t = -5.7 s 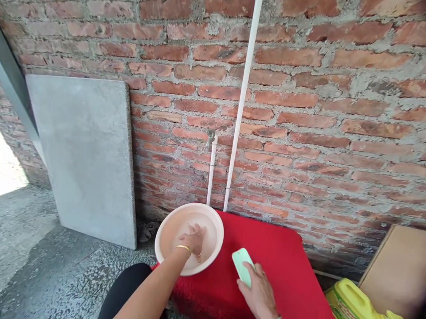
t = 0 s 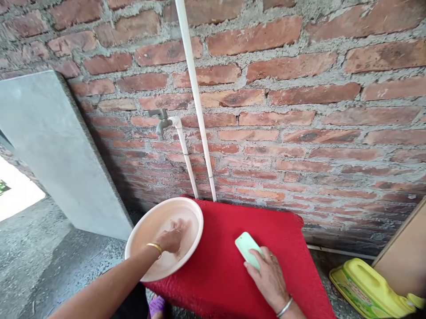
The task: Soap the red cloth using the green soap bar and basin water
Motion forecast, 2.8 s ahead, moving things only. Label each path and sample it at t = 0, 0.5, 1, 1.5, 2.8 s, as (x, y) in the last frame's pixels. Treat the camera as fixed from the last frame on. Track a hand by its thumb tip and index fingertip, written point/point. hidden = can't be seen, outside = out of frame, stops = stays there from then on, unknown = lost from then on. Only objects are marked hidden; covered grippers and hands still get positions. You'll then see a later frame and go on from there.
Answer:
light green soap bar: (250, 251) (293, 250) (216, 246) (322, 275) (248, 280)
left hand: (175, 250)/(188, 221) (186, 261)/(192, 221) (188, 259)/(194, 221) (188, 261)/(195, 221) (181, 261)/(193, 223)
right hand: (248, 263)/(247, 253) (288, 252)/(293, 249) (216, 257)/(218, 249) (304, 273)/(310, 272) (250, 297)/(251, 286)

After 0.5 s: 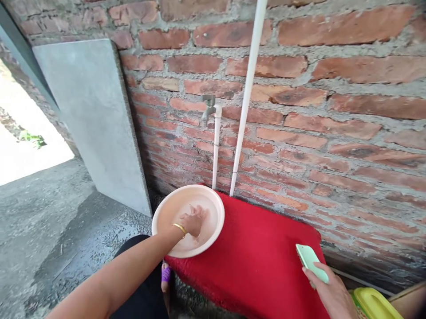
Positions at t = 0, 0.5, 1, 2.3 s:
light green soap bar: (311, 264) (231, 240) (344, 298) (261, 280)
right hand: (307, 265)/(310, 263) (230, 250)/(233, 243) (324, 290)/(328, 291) (262, 297)/(264, 287)

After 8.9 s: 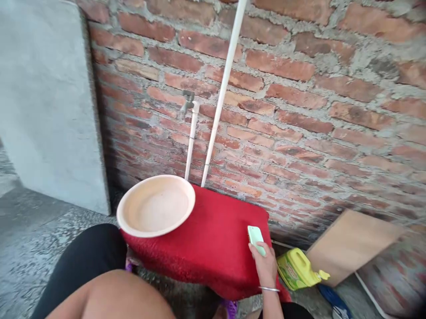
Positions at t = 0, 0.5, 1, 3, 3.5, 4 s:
light green soap bar: (256, 240) (256, 241) (217, 223) (256, 223) (224, 213) (249, 217)
right hand: (253, 243)/(256, 246) (252, 243)/(254, 246) (213, 228)/(217, 229) (253, 227)/(254, 228) (223, 221)/(225, 217) (246, 221)/(246, 221)

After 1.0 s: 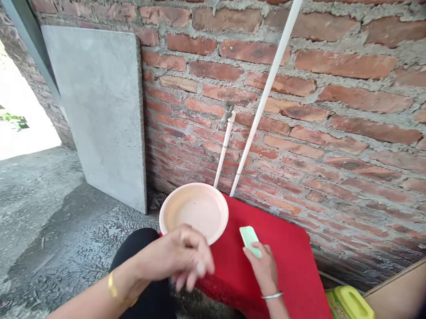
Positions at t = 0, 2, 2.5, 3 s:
light green soap bar: (250, 241) (296, 247) (257, 228) (286, 237)
left hand: (214, 251)/(206, 257) (205, 239)/(201, 205) unknown
right hand: (247, 247)/(250, 247) (293, 251)/(293, 252) (255, 238)/(257, 233) (283, 242)/(283, 242)

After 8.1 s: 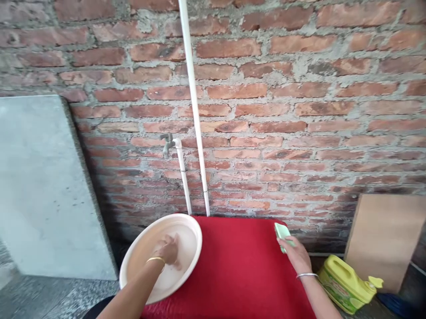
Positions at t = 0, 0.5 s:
light green soap bar: (284, 237) (217, 256)
right hand: (279, 239)/(282, 240) (218, 270)/(219, 261)

